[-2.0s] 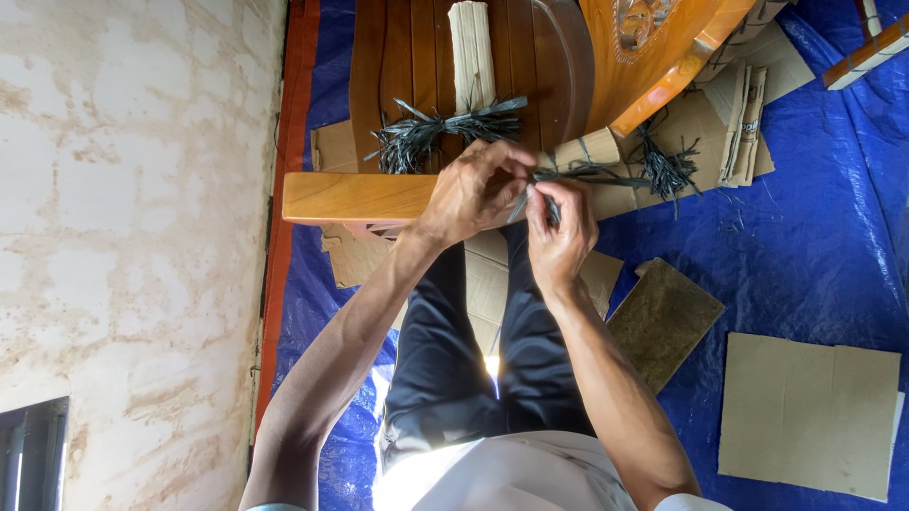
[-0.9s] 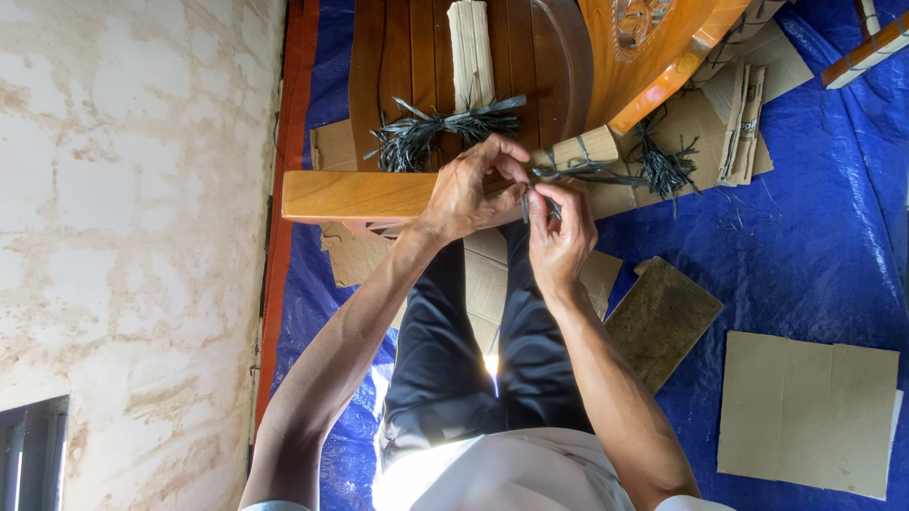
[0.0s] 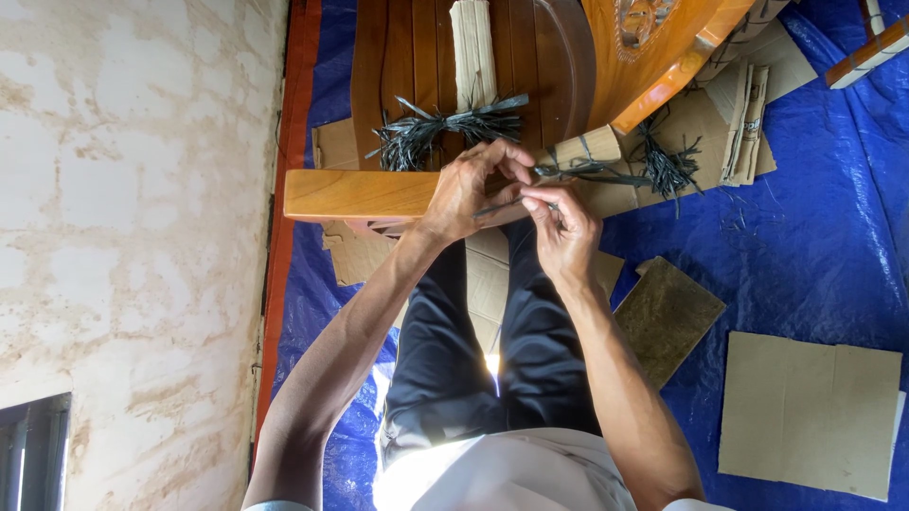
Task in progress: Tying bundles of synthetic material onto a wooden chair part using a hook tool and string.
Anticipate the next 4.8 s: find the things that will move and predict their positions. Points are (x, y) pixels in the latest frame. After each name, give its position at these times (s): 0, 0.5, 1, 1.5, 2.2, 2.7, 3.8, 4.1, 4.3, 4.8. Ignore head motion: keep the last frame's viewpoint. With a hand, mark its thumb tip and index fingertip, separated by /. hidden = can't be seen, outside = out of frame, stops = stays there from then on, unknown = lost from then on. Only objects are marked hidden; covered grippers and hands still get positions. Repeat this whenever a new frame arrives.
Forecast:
grey raffia string: (520, 199) (533, 191) (536, 185) (528, 188) (524, 186) (524, 188) (526, 184) (524, 183) (523, 182) (532, 184)
left hand: (523, 189)/(527, 159) (521, 187)/(518, 163) (521, 185)/(518, 159) (522, 176)/(524, 151) (520, 181)/(512, 159) (512, 179)/(504, 155) (516, 171)/(514, 159) (512, 165)/(512, 158) (509, 164)/(510, 157) (466, 114)/(477, 99)
right hand: (527, 197)/(528, 188) (528, 191)/(534, 188) (535, 184)/(542, 176) (531, 182)/(541, 177) (527, 183)/(541, 184) (529, 193)/(540, 196) (536, 211)/(541, 203) (534, 212)/(539, 208) (534, 214)/(540, 211) (537, 234)/(543, 215)

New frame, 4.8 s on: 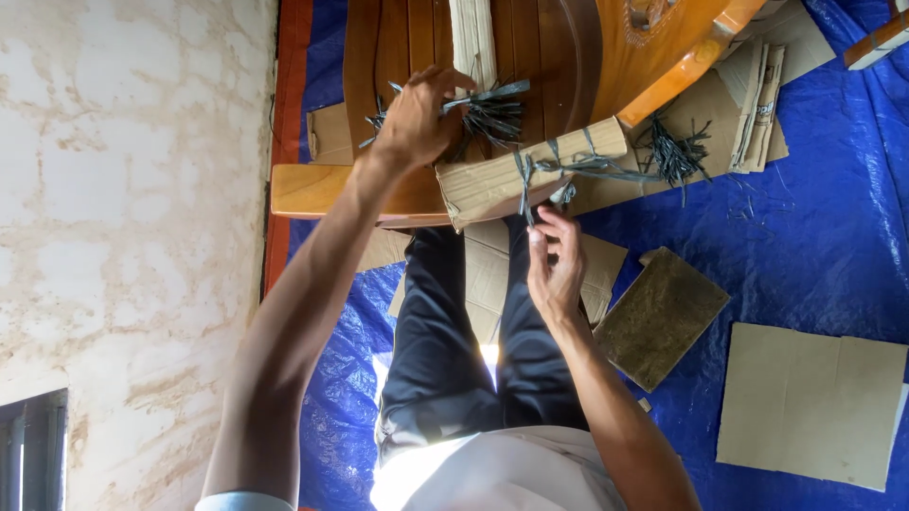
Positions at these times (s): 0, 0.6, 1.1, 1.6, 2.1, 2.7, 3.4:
bundle of dark plastic raffia strips: (454, 105) (466, 114) (455, 87) (401, 83) (405, 88) (410, 83) (412, 90)
left hand: (461, 105)/(473, 88) (462, 146)/(457, 125) (451, 122)/(450, 103) (422, 85)/(405, 67) (414, 91)/(394, 80) (418, 100)/(397, 56) (431, 91)/(413, 87)
right hand: (534, 232)/(542, 211) (543, 230)/(542, 218) (560, 199)/(561, 190) (469, 93)/(474, 92) (469, 94)/(479, 94) (469, 106)/(477, 107) (437, 92)/(454, 89)

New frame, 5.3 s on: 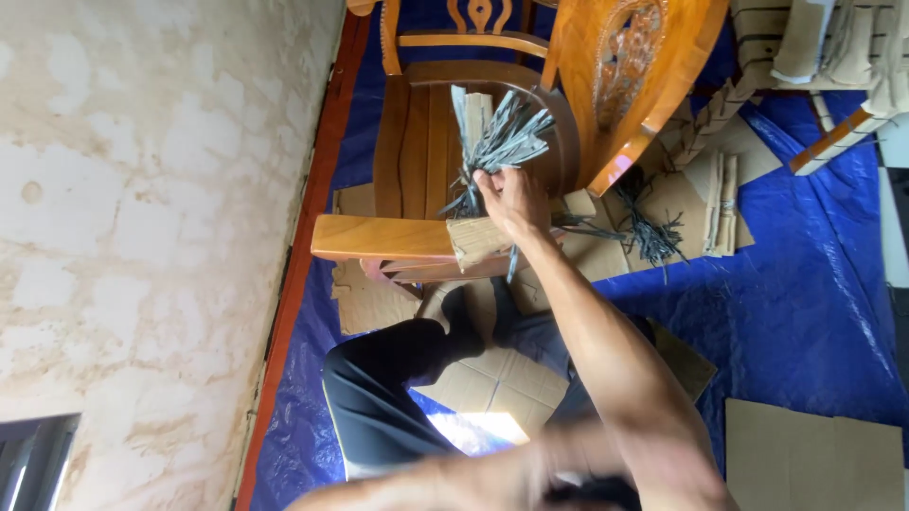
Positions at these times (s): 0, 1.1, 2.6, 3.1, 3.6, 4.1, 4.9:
grey raffia string: hidden hidden (501, 322) (487, 315) (492, 276) (508, 270) (494, 250)
right hand: (479, 171)/(492, 185) (489, 174)/(502, 189) (500, 265)/(498, 267) (495, 251)/(489, 261) (492, 298)/(490, 293) (509, 275)/(501, 262) (507, 249)/(497, 246)

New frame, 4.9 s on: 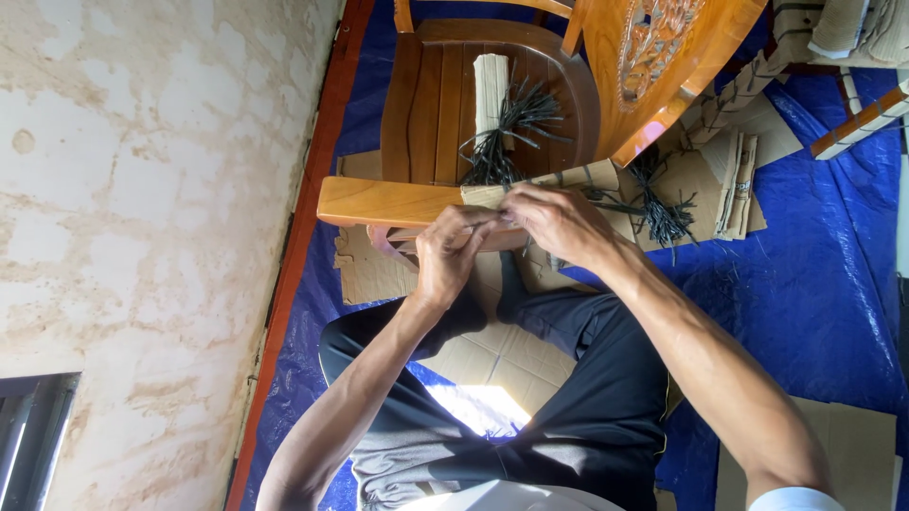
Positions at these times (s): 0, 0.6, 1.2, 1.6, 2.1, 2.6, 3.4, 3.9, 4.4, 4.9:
grey raffia string: (504, 214) (499, 208) (504, 216) (501, 203) (507, 207) (509, 206) (520, 212) (505, 205) (515, 197) (518, 202)
left hand: (496, 231)/(492, 212) (514, 233)/(500, 207) (496, 224)/(495, 210) (503, 213)/(494, 204) (501, 245)/(496, 247) (510, 254)/(503, 260) (514, 185)/(501, 179) (497, 191)/(492, 192) (500, 227)/(507, 213) (507, 212)/(510, 192)
right hand: (517, 215)/(507, 211) (503, 209)/(519, 217) (515, 210)/(510, 206) (509, 201)/(509, 194) (515, 177)/(516, 176) (512, 176)/(518, 174) (513, 231)/(513, 223) (518, 228)/(516, 216) (518, 206)/(516, 198) (516, 207)/(512, 205)

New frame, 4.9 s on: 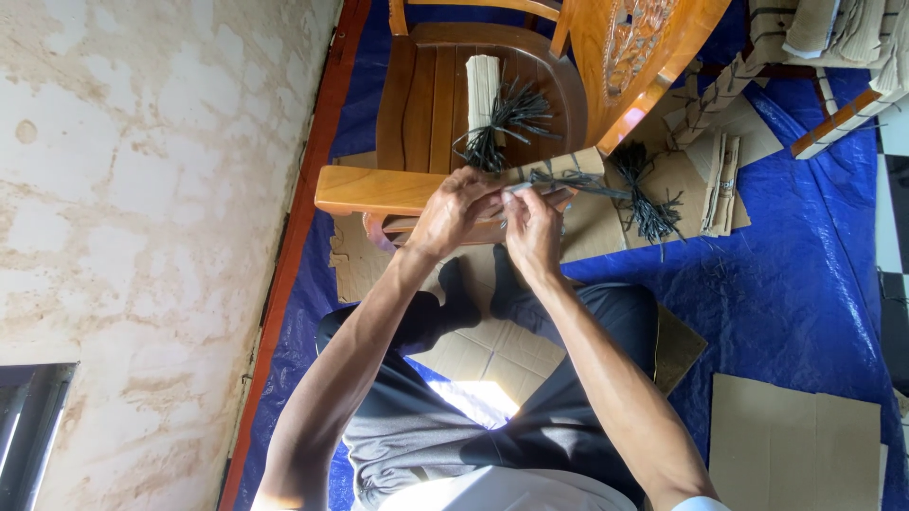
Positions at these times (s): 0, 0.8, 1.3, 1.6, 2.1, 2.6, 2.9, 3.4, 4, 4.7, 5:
grey raffia string: (508, 190) (516, 185) (509, 183) (509, 183) (510, 182) (512, 185) (511, 188) (514, 191) (511, 188) (514, 201) (516, 215)
left hand: (497, 199)/(500, 180) (501, 200)/(507, 185) (503, 201)/(503, 190) (503, 201)/(502, 187) (504, 204)/(502, 188) (503, 204)/(499, 189) (502, 203)/(498, 193) (503, 212)/(499, 195) (500, 211)/(493, 201) (495, 211)/(486, 203) (466, 192)/(461, 178)
right hand: (506, 195)/(503, 193) (509, 191)/(516, 192) (514, 195)/(513, 190) (513, 197)/(514, 190) (513, 198)/(513, 189) (512, 203)/(515, 194) (513, 206)/(517, 198) (509, 205)/(510, 214) (503, 197)/(500, 206) (527, 191)/(529, 198) (544, 179)/(551, 180)

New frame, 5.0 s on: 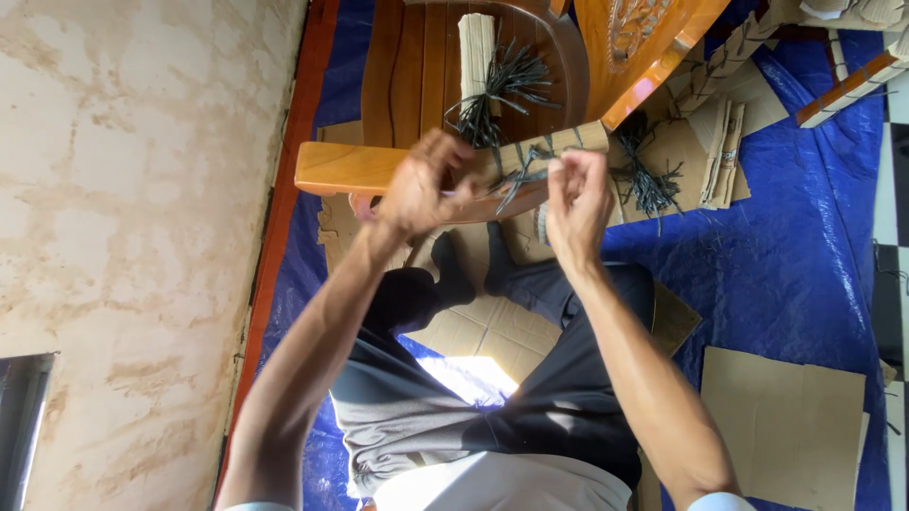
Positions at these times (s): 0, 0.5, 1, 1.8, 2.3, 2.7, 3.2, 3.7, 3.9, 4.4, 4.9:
bundle of dark plastic raffia strips: (487, 95) (501, 89) (502, 116) (498, 107) (501, 122) (497, 126) (496, 130) (495, 125) (497, 123) (499, 118) (509, 110)
grey raffia string: hidden hidden hidden hidden hidden hidden hidden hidden hidden (417, 117) (388, 108)
left hand: (468, 170)/(463, 155) (425, 121)/(415, 122) (424, 132)/(416, 132) (415, 117)/(394, 96) (410, 120)/(406, 95) (431, 130)/(421, 121) (434, 135)/(417, 110) (416, 135)/(409, 114) (410, 131)/(408, 119) (400, 122)/(403, 118) (365, 109)/(366, 115)
right hand: (553, 158)/(560, 158) (496, 84)/(500, 85) (476, 107)/(502, 113) (502, 117)/(496, 106) (501, 131)/(494, 117) (500, 135)/(493, 121) (499, 138)/(493, 124) (502, 134)/(495, 121) (505, 132)/(497, 119) (509, 128)/(500, 115) (519, 119)/(507, 105)

